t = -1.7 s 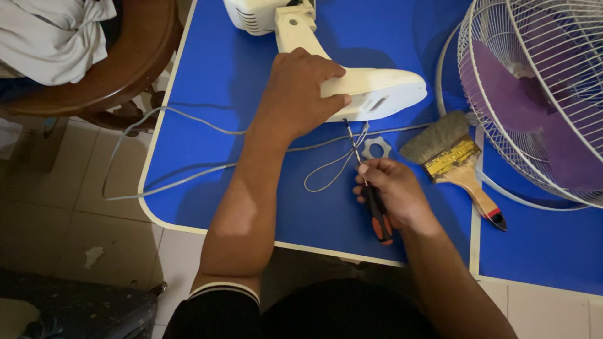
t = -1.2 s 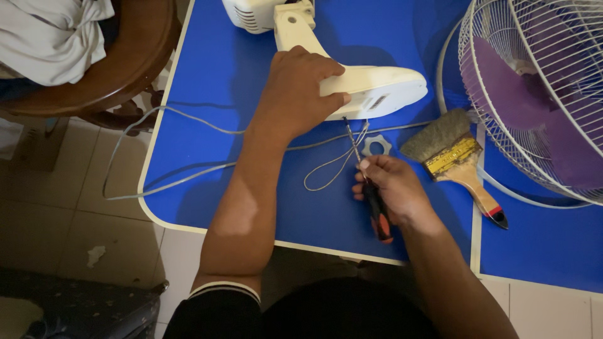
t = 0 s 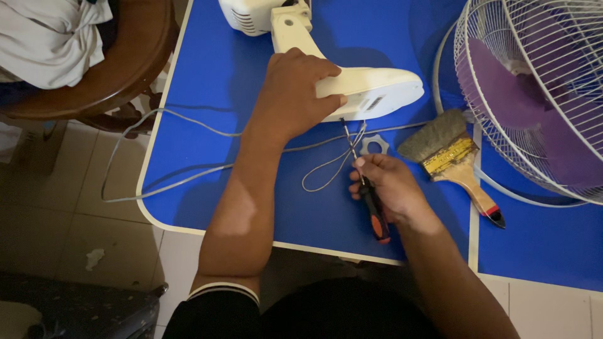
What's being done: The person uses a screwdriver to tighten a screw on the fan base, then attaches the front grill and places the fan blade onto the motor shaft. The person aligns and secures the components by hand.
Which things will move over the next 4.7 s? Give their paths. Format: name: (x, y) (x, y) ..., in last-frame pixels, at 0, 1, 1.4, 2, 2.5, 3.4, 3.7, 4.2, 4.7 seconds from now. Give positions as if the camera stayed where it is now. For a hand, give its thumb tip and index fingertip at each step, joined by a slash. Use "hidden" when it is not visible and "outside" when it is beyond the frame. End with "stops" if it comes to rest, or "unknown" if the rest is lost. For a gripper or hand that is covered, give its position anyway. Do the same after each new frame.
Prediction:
right hand: (359, 159)/(356, 165) (349, 160)/(356, 161) (353, 155)/(353, 160) (352, 153)/(352, 160) (353, 153)/(353, 160) (352, 152)/(349, 158) (349, 157)/(352, 158) (347, 158)/(353, 155) (351, 152)/(351, 159)

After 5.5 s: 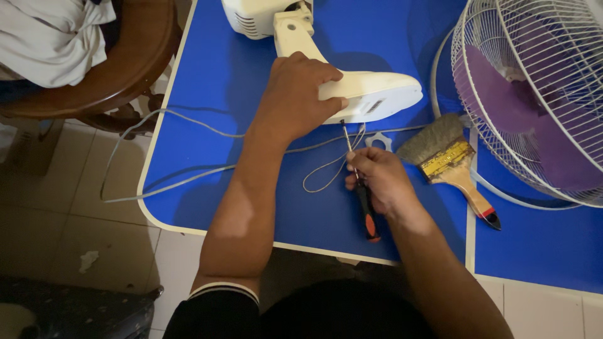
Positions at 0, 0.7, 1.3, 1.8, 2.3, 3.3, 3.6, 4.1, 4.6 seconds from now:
black and orange screwdriver: (361, 190) (359, 190) (363, 189) (362, 190) (362, 189) (364, 193) (364, 193) (382, 176) (386, 171)
right hand: (348, 153)/(350, 160) (348, 157)/(349, 160) (351, 155)/(350, 158) (349, 160)/(351, 160) (349, 157)/(350, 159) (347, 163)/(347, 160) (352, 161)/(350, 165) (371, 158)/(370, 155) (372, 146)/(368, 145)

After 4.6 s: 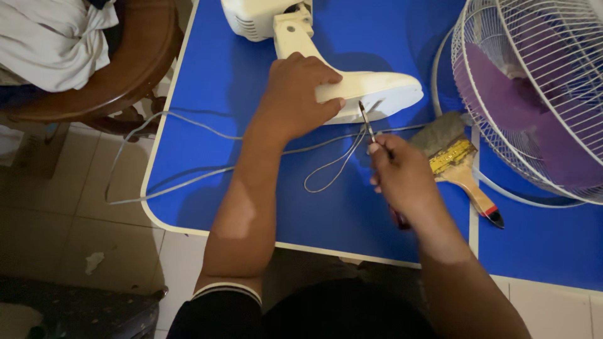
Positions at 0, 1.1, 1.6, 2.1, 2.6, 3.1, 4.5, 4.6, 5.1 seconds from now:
black and orange screwdriver: (385, 171) (379, 181) (379, 181) (382, 177) (388, 177) (387, 175) (374, 185) stops
right hand: (371, 146)/(367, 146) (365, 154)/(367, 156) (366, 154)/(364, 158) (367, 150)/(364, 151) (375, 144)/(372, 152) (374, 141)/(370, 148) (365, 180)/(360, 166) (363, 179)/(358, 165) (360, 186)/(361, 168)

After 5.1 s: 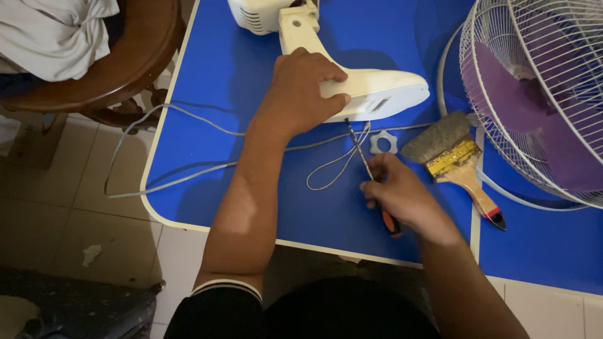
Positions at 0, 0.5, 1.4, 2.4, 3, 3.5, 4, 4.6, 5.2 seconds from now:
black and orange screwdriver: (376, 186) (375, 185) (367, 186) (392, 189) (416, 172) stops
right hand: (363, 185)/(364, 168) (366, 183)/(363, 169) (355, 184)/(356, 166) (386, 199)/(384, 176) (417, 180)/(410, 164) (412, 182)/(411, 162) (409, 182)/(414, 163) (410, 182)/(418, 158) (417, 172)/(407, 163)

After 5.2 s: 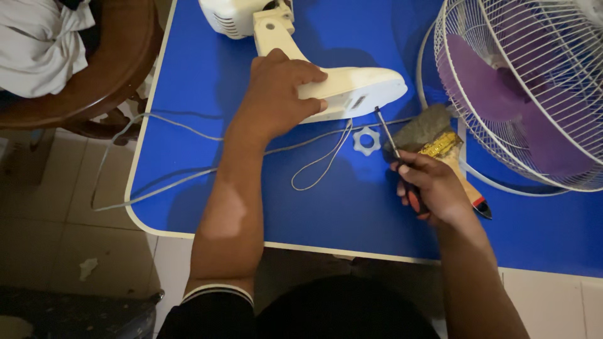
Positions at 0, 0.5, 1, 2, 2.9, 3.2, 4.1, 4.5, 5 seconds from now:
black and orange screwdriver: (401, 167) (423, 163) (421, 157) (423, 160) (411, 164) (388, 179) (326, 192) (314, 196) (308, 198)
left hand: (323, 107)/(321, 78) (323, 105)/(320, 78) (323, 107)/(320, 80) (322, 108)/(320, 81) (321, 108)/(318, 79) (317, 83)/(317, 75) (298, 89)/(310, 66) stops
right hand: (402, 167)/(393, 159) (418, 171)/(418, 153) (415, 165)/(414, 146) (425, 155)/(415, 143) (412, 173)/(407, 155) (391, 189)/(383, 173) (326, 198)/(320, 180) (312, 208)/(313, 185) (306, 202)/(303, 185)

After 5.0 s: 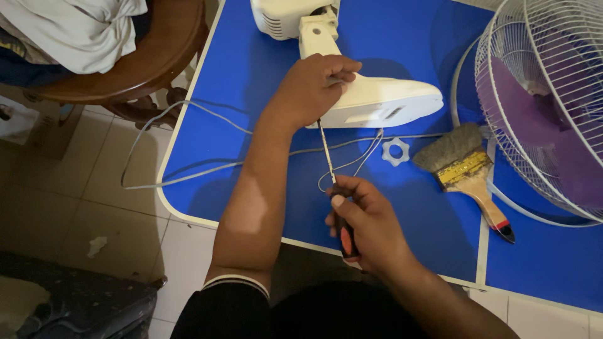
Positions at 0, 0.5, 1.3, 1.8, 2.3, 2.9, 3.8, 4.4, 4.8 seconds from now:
black and orange screwdriver: (336, 195) (337, 198) (330, 199) (330, 197) (399, 186) (416, 178) (416, 182) stops
left hand: (340, 85)/(356, 64) (336, 84)/(357, 64) (336, 84)/(355, 62) (335, 85)/(354, 63) (334, 83)/(351, 59) (346, 81)/(356, 59) (342, 68)/(350, 49) (311, 30)/(297, 31) (332, 25)/(328, 28)
right hand: (335, 198)/(333, 181) (344, 194)/(333, 184) (337, 192)/(326, 197) (335, 192)/(328, 198) (389, 190)/(396, 179) (406, 183)/(412, 168) (406, 187)/(413, 173) stops

